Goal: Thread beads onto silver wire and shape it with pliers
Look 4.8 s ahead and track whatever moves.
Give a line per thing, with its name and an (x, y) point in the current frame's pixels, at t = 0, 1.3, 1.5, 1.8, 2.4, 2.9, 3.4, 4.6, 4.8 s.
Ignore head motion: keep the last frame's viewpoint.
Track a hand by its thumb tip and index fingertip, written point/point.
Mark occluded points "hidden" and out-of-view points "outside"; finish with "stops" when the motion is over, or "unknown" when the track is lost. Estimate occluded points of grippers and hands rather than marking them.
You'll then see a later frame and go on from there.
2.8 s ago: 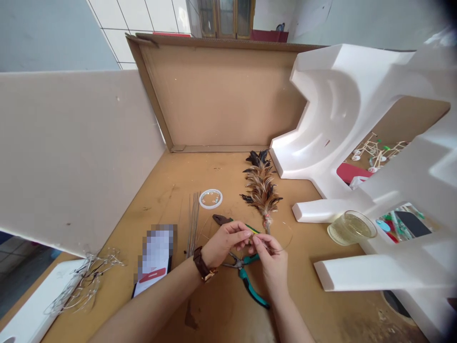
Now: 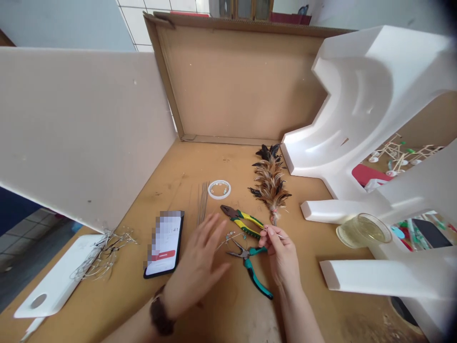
thin silver beading wire: (275, 233) (266, 233) (266, 234) (265, 235) (252, 242) (254, 238) (268, 230) (273, 227) (275, 226)
tangled bunch of wire ties: (104, 254) (157, 235) (173, 234) stops
left hand: (224, 258)/(227, 223) (178, 249)/(192, 236) (179, 230)/(189, 220) (191, 223)/(197, 213) (243, 242)/(244, 250) (225, 234)/(223, 242) (216, 195)/(218, 195) (223, 187)/(224, 182) (222, 185)/(223, 181)
right hand: (270, 229)/(265, 227) (263, 230)/(258, 229) (263, 230)/(258, 229) (262, 231)/(257, 230) (247, 244)/(248, 240) (254, 241)/(253, 238) (266, 232)/(258, 230) (276, 228)/(268, 225) (278, 227)/(271, 225)

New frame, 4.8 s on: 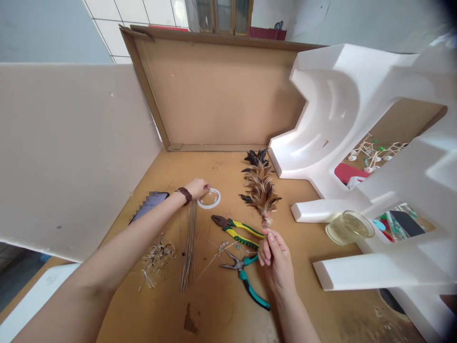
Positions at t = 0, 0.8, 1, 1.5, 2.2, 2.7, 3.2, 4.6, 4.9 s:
thin silver beading wire: (266, 232) (268, 234) (267, 235) (265, 235) (261, 236) (261, 237) (261, 236) (250, 240) (250, 239)
small pale bead: hidden hidden hidden (236, 223) (235, 222) (235, 220) (234, 222) (243, 233) (242, 228)
left hand: (212, 194)/(212, 190) (221, 202)/(220, 202) (229, 219)/(229, 222) (235, 221)/(239, 225) (233, 220)/(239, 224) (233, 221)/(240, 224) (234, 221)/(239, 225) (245, 237)/(243, 232) (243, 233)/(242, 229)
right hand: (269, 234)/(263, 232) (273, 236)/(266, 233) (277, 236)/(270, 233) (274, 236)/(267, 233) (270, 235)/(264, 233) (271, 236)/(264, 233) (271, 235)/(264, 232) (249, 244)/(248, 241) (249, 244)/(249, 240)

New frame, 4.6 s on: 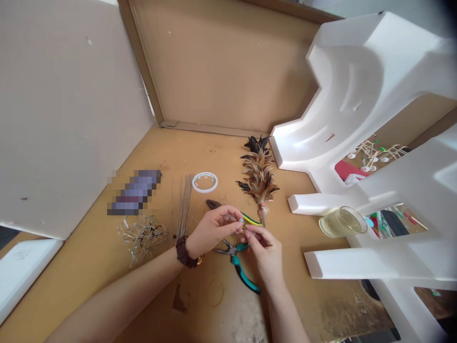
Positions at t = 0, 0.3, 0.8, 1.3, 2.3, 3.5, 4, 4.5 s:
left hand: (244, 225)/(242, 220) (241, 220)/(240, 217) (239, 217)/(240, 216) (238, 217)/(241, 217) (238, 215)/(242, 221) (239, 213)/(242, 218) (190, 327)/(215, 323) (186, 264)/(198, 272)

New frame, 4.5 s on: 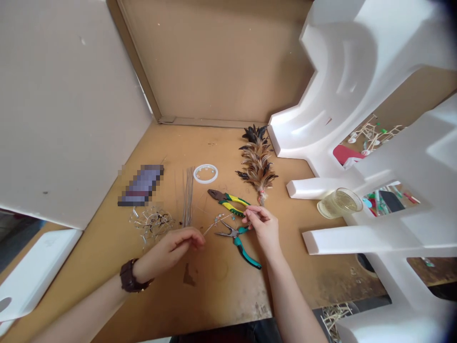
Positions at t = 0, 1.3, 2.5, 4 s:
thin silver beading wire: hidden (245, 210) (238, 215) (234, 212)
left hand: (192, 244)/(203, 250) (212, 172)/(212, 168) (233, 206)/(236, 208) (235, 209)/(233, 212)

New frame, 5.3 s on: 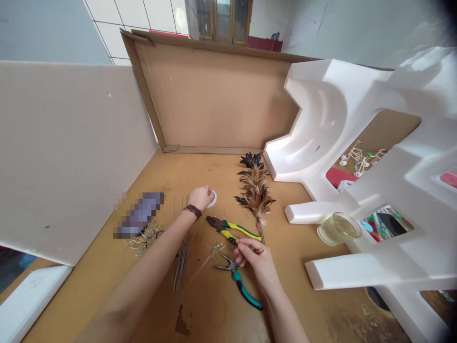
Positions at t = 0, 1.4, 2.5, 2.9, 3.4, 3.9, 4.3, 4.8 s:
left hand: (216, 193)/(214, 192) (217, 193)/(216, 191) (238, 223)/(239, 229) (239, 226)/(240, 230) (239, 230)/(240, 226) (239, 227)/(241, 226) (239, 229)/(241, 226) (240, 234)/(241, 228)

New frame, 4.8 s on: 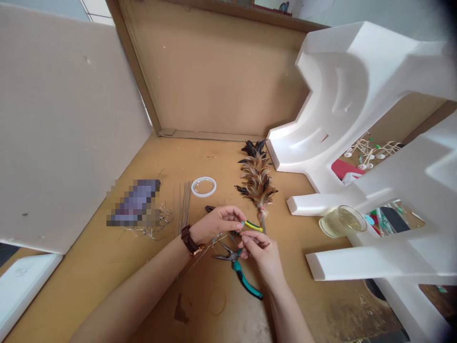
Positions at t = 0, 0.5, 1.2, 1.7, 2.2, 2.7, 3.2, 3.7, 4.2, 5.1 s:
thin silver beading wire: (243, 234) (245, 237) (245, 237) (248, 235) (251, 235) (254, 232) (258, 232) (260, 232) (264, 240) (264, 241)
tangled bunch of wire ties: (151, 221) (151, 221) (151, 221) (151, 221) (156, 220) (227, 156) (240, 143) stops
small pale bead: (242, 224) (241, 237) hidden hidden hidden hidden hidden hidden hidden hidden
left hand: (243, 227)/(244, 220) (247, 229)/(244, 231) (245, 221)/(250, 225) (201, 185)/(197, 178) (156, 213)/(156, 216) (210, 159)/(210, 156) (204, 187)/(202, 182) (226, 194)/(225, 193) (244, 213)/(244, 217) (243, 213)/(244, 214)
right hand: (244, 236)/(241, 236) (245, 239)/(242, 231) (245, 241)/(242, 236) (247, 237)/(244, 235) (249, 237)/(245, 235) (252, 235)/(248, 231) stops

